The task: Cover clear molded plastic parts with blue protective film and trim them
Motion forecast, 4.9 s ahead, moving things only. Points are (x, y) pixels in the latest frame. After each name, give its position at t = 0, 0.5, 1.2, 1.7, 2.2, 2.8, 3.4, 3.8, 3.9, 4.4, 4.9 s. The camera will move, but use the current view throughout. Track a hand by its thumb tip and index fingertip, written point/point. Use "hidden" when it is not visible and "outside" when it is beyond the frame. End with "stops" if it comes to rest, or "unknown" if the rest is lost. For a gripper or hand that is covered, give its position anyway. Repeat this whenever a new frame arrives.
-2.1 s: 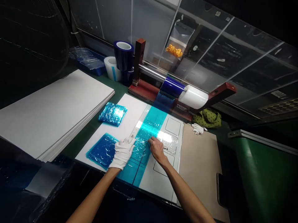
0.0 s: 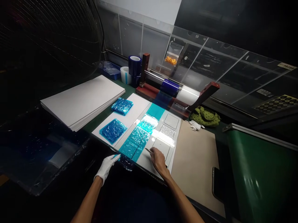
slim craft knife: (154, 155) (143, 144) (144, 141) (156, 148) (152, 151) (149, 151) (151, 150) (153, 149) (154, 148) (177, 149) (176, 146)
plastic part covered in blue film: (130, 149) (126, 154) (111, 142) (112, 130) (113, 129) (113, 129) hidden hidden hidden hidden hidden
plastic part covered in blue film: (139, 136) (139, 136) (139, 136) (139, 136) (139, 136) (136, 138) (113, 130) stops
left hand: (121, 155)/(121, 158) (116, 155)/(117, 157) (100, 144)/(102, 144) (106, 127)/(105, 127) (113, 136)/(113, 138) (129, 140)/(129, 141) (106, 132)/(105, 134) (107, 131)/(105, 134) (105, 133)/(104, 138) (152, 141)/(152, 132) (166, 144)/(172, 133)
right hand: (151, 152)/(149, 152) (140, 141)/(138, 140) (143, 140)/(141, 139) (155, 147)/(155, 148) (151, 150)/(151, 151) (149, 151)/(149, 152) (151, 150)/(152, 152) (153, 149)/(153, 151) (154, 148)/(155, 150) (177, 149)/(175, 151) (176, 147)/(175, 148)

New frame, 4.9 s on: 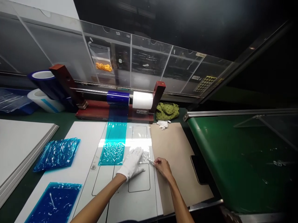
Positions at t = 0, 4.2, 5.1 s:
slim craft knife: (155, 162) (171, 171) (171, 171)
clear protective film strip: (141, 155) (137, 162) (137, 162)

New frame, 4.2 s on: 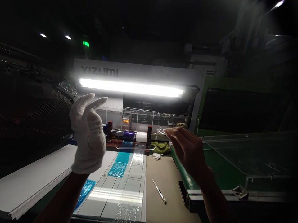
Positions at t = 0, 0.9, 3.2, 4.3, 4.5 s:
slim craft knife: (159, 191) (159, 191) (159, 191) (158, 188) (154, 185)
clear molded plastic part: (133, 131) (136, 132) (125, 202) (123, 183) (123, 180)
clear molded plastic part: (184, 133) (185, 133) (152, 203) (155, 171) (155, 171)
clear plastic sprue: (162, 131) (162, 134) hidden (147, 165) (147, 165)
right hand: (168, 136)/(163, 134) (169, 138)/(164, 137) (155, 209)/(147, 184) (156, 181)/(157, 185) (151, 176)/(149, 179)

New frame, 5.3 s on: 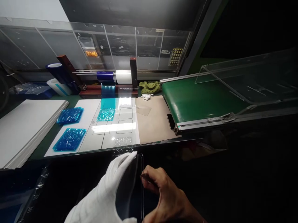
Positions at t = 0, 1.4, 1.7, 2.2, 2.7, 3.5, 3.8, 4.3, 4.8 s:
slim craft knife: (150, 181) (159, 131) (158, 128) stops
clear molded plastic part: (133, 188) (114, 170) (118, 162) (123, 153) (125, 128) (125, 131) stops
clear molded plastic part: (144, 111) (144, 111) (144, 111) (144, 111) (144, 111) (144, 111) (144, 109) (133, 136) (137, 159)
clear plastic sprue: (135, 108) (135, 108) (135, 108) (135, 108) (135, 108) (135, 108) (136, 106) (130, 127) (145, 148)
left hand: (136, 219)/(133, 156) (98, 155)/(127, 149) (98, 148)/(128, 147) (105, 140)/(128, 137) (115, 152)/(127, 150) (113, 148)/(126, 146) (111, 147)/(125, 145) (132, 149)/(110, 125) (138, 162)/(136, 135)
right hand: outside/(141, 177) (155, 129)/(151, 128) (131, 141)/(131, 125) (119, 159)/(116, 131) (125, 132)/(121, 118) (129, 116)/(131, 109) (135, 104)/(136, 104) (131, 121)/(129, 123) (152, 138)/(144, 143)

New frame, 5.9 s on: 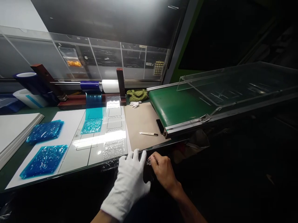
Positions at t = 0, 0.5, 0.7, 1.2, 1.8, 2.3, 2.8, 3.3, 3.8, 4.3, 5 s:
slim craft knife: (149, 134) (149, 134) (149, 134) (148, 134) (142, 159) (148, 182) (153, 187) (152, 185) (150, 136) stops
clear molded plastic part: (137, 172) (122, 183) (121, 178) (110, 175) (119, 180) (131, 193) (139, 194) (137, 187) (118, 164) (117, 156) (113, 123)
clear plastic sprue: (150, 161) (229, 149) hidden hidden hidden hidden hidden hidden hidden hidden hidden
left hand: (146, 177)/(146, 151) (118, 160)/(121, 147) (112, 155)/(124, 153) (102, 159)/(116, 155) (124, 194)/(116, 149) (138, 217)/(134, 156) outside/(147, 157) (147, 210)/(141, 154) (126, 168)/(107, 150) (111, 147)/(107, 142) (95, 153)/(75, 150)
right hand: (150, 156)/(151, 164) (226, 152)/(226, 146) (215, 139)/(217, 138) (146, 136)/(146, 134) (136, 153)/(133, 163) outside/(143, 189) outside/(145, 195) outside/(146, 194) (147, 135)/(145, 128) (115, 173)/(116, 146) (117, 129)/(115, 114)

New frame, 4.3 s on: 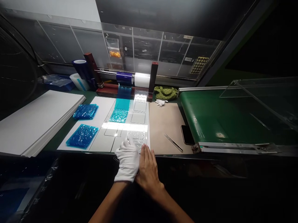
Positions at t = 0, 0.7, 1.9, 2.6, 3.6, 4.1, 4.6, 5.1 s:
slim craft knife: (174, 143) (174, 143) (174, 143) (174, 143) (174, 143) (167, 139) (137, 139) (154, 142)
clear molded plastic part: (138, 155) (138, 118) stops
blue protective film strip: (122, 105) (122, 105) (122, 104) (117, 104) (114, 118) stops
left hand: (136, 146)/(132, 138) (119, 143)/(104, 136) (115, 104)/(113, 106) (107, 115)/(107, 116) (99, 144)/(94, 152) (111, 148)/(113, 142) (118, 150)/(125, 145) (118, 148)/(123, 145)
right hand: (135, 172)/(141, 146) (141, 125)/(142, 110) (131, 128)/(132, 118) (115, 117)/(118, 123) (141, 138)/(143, 141) (163, 136)/(163, 136) (130, 139)/(129, 142) (146, 141)/(145, 144)

